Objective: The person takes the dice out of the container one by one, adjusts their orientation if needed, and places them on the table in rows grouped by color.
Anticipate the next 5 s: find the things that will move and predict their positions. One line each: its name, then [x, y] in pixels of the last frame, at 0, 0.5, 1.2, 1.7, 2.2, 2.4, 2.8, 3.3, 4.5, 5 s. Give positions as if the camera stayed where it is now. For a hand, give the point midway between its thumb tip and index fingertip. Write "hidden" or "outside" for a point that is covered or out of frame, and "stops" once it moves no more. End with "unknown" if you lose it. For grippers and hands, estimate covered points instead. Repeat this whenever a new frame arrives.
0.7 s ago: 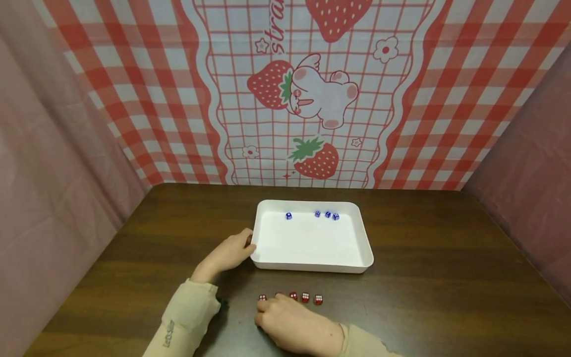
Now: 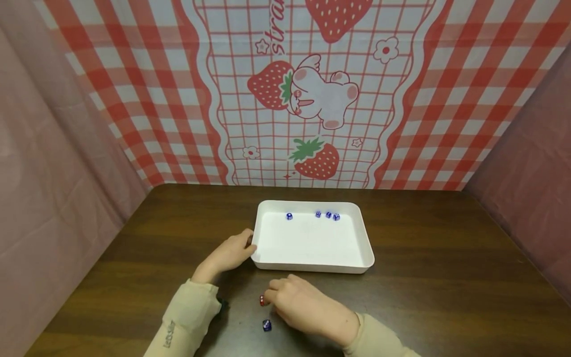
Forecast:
right hand: [277, 303] [296, 270] [317, 242] [330, 232] [339, 227] [340, 227] [341, 221] [339, 216] [341, 222] [342, 224]

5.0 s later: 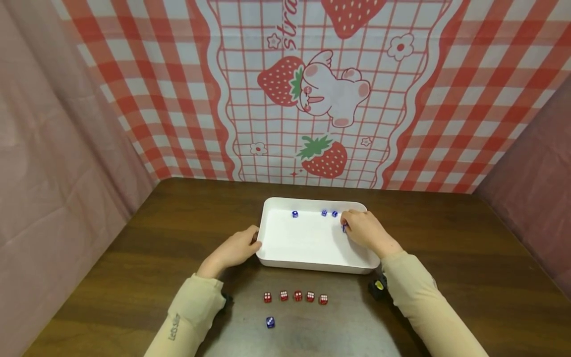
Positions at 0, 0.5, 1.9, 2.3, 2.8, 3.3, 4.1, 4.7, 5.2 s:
blue die: [344, 228] [342, 234] [324, 247] [321, 249] [317, 253] [309, 263] [296, 286] [289, 305] [286, 314]
right hand: [349, 224] [345, 230] [329, 243] [325, 247] [320, 251] [312, 260] [299, 284] [292, 302] [290, 314]

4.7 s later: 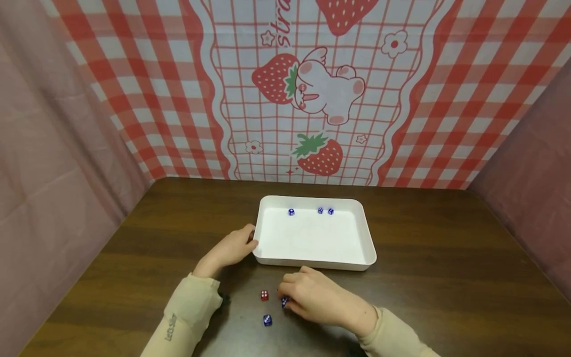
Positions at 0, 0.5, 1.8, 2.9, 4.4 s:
blue die: [285, 302] [283, 312] [283, 318] stops
right hand: [288, 300] [286, 312] [287, 305] [312, 252] [306, 215]

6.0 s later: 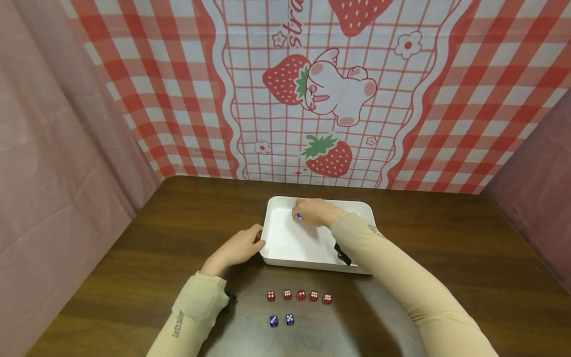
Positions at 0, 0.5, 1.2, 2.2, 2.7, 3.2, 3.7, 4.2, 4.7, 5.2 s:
blue die: [299, 215] [302, 217] [304, 217] [310, 223] [314, 231] [314, 239] [313, 244] [311, 252] [309, 270] [305, 288]
right hand: [303, 218] [308, 218] [308, 219] [312, 222] [316, 231] [315, 237] [315, 243] [312, 253] [311, 271] [307, 290]

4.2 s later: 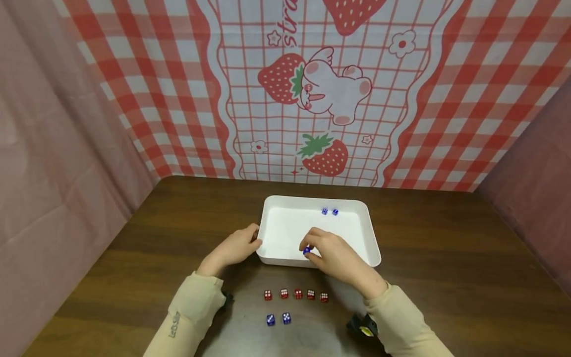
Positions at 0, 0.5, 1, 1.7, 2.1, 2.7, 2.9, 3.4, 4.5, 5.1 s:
blue die: [307, 250] [305, 269] [301, 286] [302, 310] [301, 314] stops
right hand: [308, 251] [307, 269] [303, 288] [305, 311] [306, 315] [302, 305] [304, 298] [316, 275] [330, 245] [331, 231]

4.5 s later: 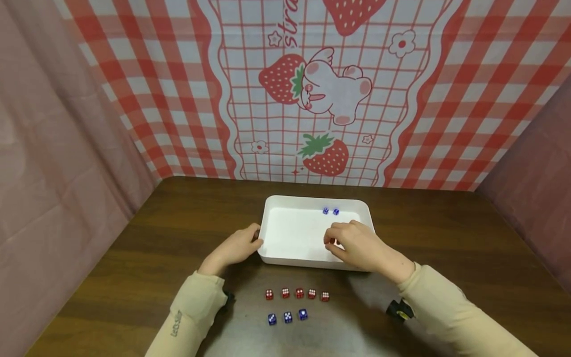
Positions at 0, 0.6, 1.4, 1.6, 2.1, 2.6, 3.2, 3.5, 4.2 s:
right hand: [331, 245] [332, 230] [332, 211] [333, 210] [332, 207] [330, 204] [328, 209] [327, 211] [334, 219]

